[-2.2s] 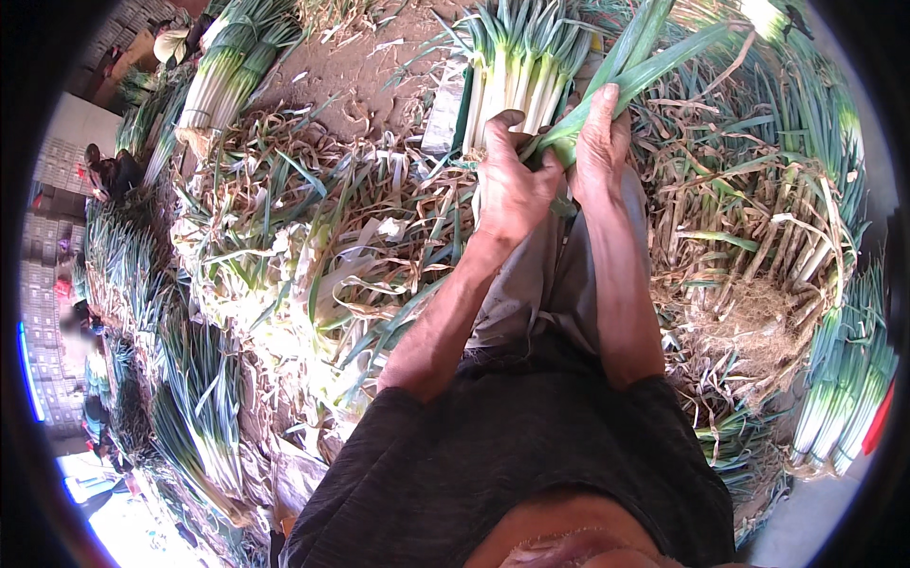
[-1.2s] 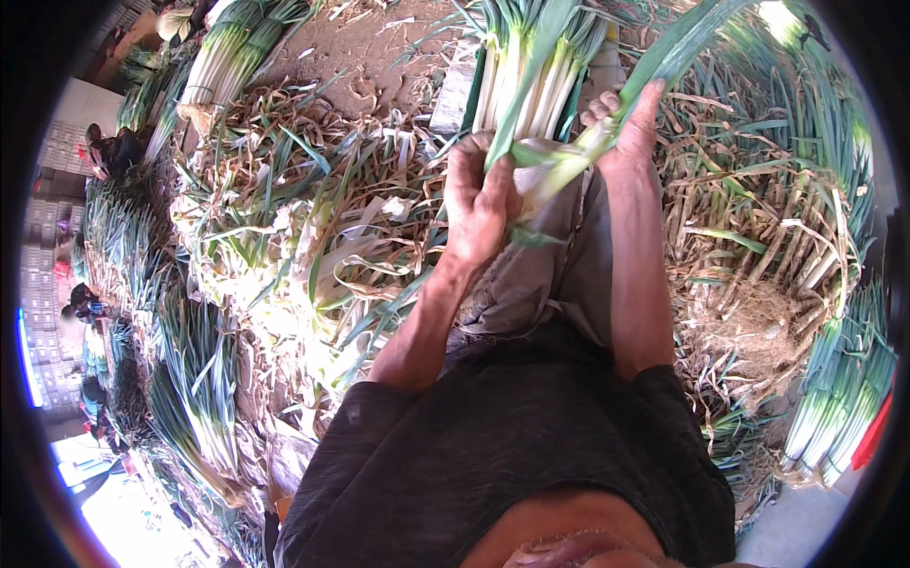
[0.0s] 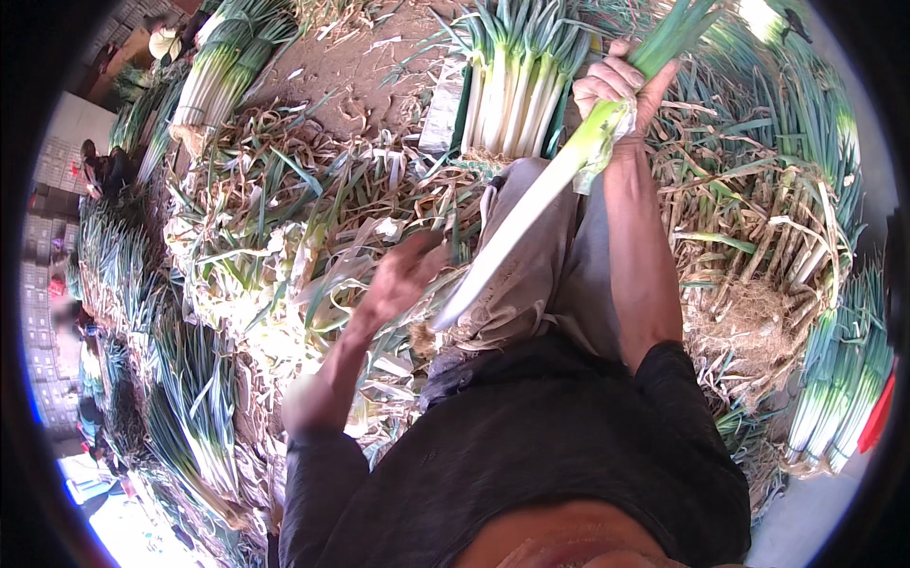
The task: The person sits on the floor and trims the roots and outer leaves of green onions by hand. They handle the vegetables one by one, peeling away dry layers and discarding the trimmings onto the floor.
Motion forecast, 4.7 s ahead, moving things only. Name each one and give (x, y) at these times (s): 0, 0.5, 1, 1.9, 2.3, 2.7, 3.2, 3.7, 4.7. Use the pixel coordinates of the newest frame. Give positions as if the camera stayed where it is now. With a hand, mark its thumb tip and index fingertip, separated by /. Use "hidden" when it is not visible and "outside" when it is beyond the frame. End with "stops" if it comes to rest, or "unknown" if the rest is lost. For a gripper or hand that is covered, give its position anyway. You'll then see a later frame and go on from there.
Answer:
green onion: (580, 146) (513, 145) (424, 216) (457, 256) (462, 258) (462, 254) (472, 252) (476, 258) (466, 279)
long green onion leaf: hidden hidden (438, 82) (539, 229) (542, 196) (543, 196) (555, 190) (554, 249) (526, 256)
left hand: (441, 262)/(441, 241) (480, 230)/(463, 206) (434, 233)/(419, 224) (456, 254)/(441, 251) (461, 264)/(449, 261) (464, 264)/(455, 256) (476, 267)/(464, 270) (476, 269)/(472, 266) (465, 296)/(460, 290)
right hand: (680, 72)/(620, 47) (537, 75)/(521, 72) (452, 164)/(406, 176) (462, 197)/(446, 213) (467, 211)/(451, 218) (471, 203)/(458, 212) (477, 211)/(457, 214) (479, 216)/(449, 212) (494, 208)/(451, 203)

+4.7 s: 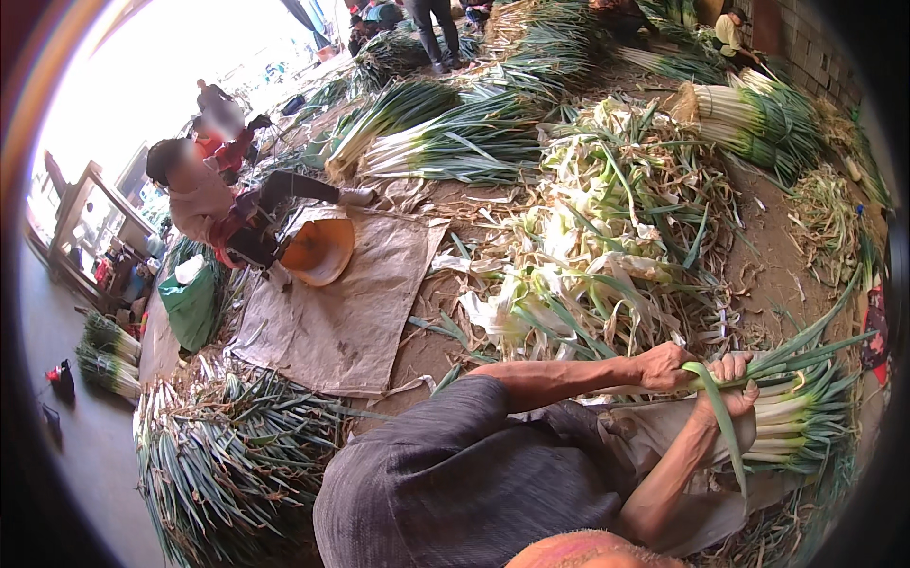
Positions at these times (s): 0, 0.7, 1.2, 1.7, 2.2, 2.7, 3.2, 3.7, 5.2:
green onion: (700, 378) (704, 390) (692, 386) (717, 367) (701, 382) (718, 381) (698, 391) (699, 405) (763, 400)
long green onion leaf: (722, 416) (734, 443) (730, 443) (740, 425) (728, 444) (725, 400) (702, 388) (688, 406) (646, 288)
left hand: (690, 380)/(688, 375) (696, 390)/(689, 382) (684, 382)/(683, 372) (699, 353)/(701, 354) (680, 375)/(683, 363) (654, 346)/(658, 333) (640, 337)/(634, 333) (627, 363)/(628, 353) (748, 403)/(760, 388)
right hand: (751, 384)/(748, 354) (739, 366)/(745, 356) (731, 371)/(739, 359) (742, 361)/(750, 343) (743, 386)/(734, 375) (768, 407)/(751, 380) (766, 414)/(744, 405) (774, 420)/(752, 418) (805, 418)/(801, 389)

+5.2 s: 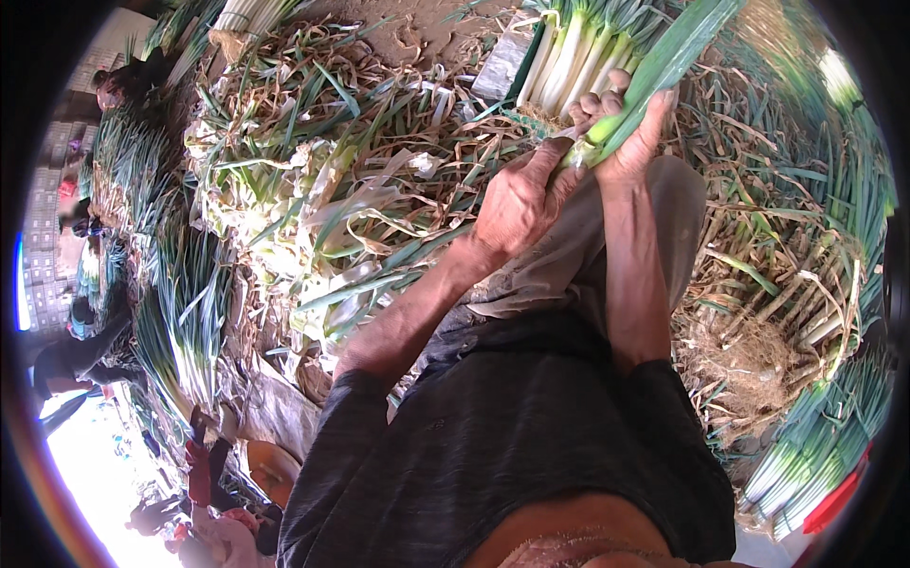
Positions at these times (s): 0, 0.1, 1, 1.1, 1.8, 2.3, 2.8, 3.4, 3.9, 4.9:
green onion: (586, 146) (571, 146) (566, 196) (563, 205) (633, 220) (594, 146) (559, 135) (555, 152) (557, 156) (556, 161)
pale onion sheath strip: (572, 156) (556, 159) (400, 198) (372, 226) (315, 265) (344, 236) stops
left hand: (575, 174)/(565, 139) (556, 167)/(551, 136) (372, 170)/(382, 176) (340, 192)/(348, 193) (243, 266)/(245, 269) (451, 262)/(440, 209) (462, 256)/(466, 235) (482, 260)/(471, 239) (494, 262)/(482, 248) (377, 306)/(361, 271)
right hand: (662, 92)/(612, 71) (632, 88)/(601, 76) (683, 158)/(657, 147) (702, 164)/(675, 150) (771, 183)/(761, 183) (672, 76)/(668, 94) (620, 91)/(595, 71) (618, 95)/(585, 66) (622, 98)/(587, 70) (639, 90)/(604, 80)

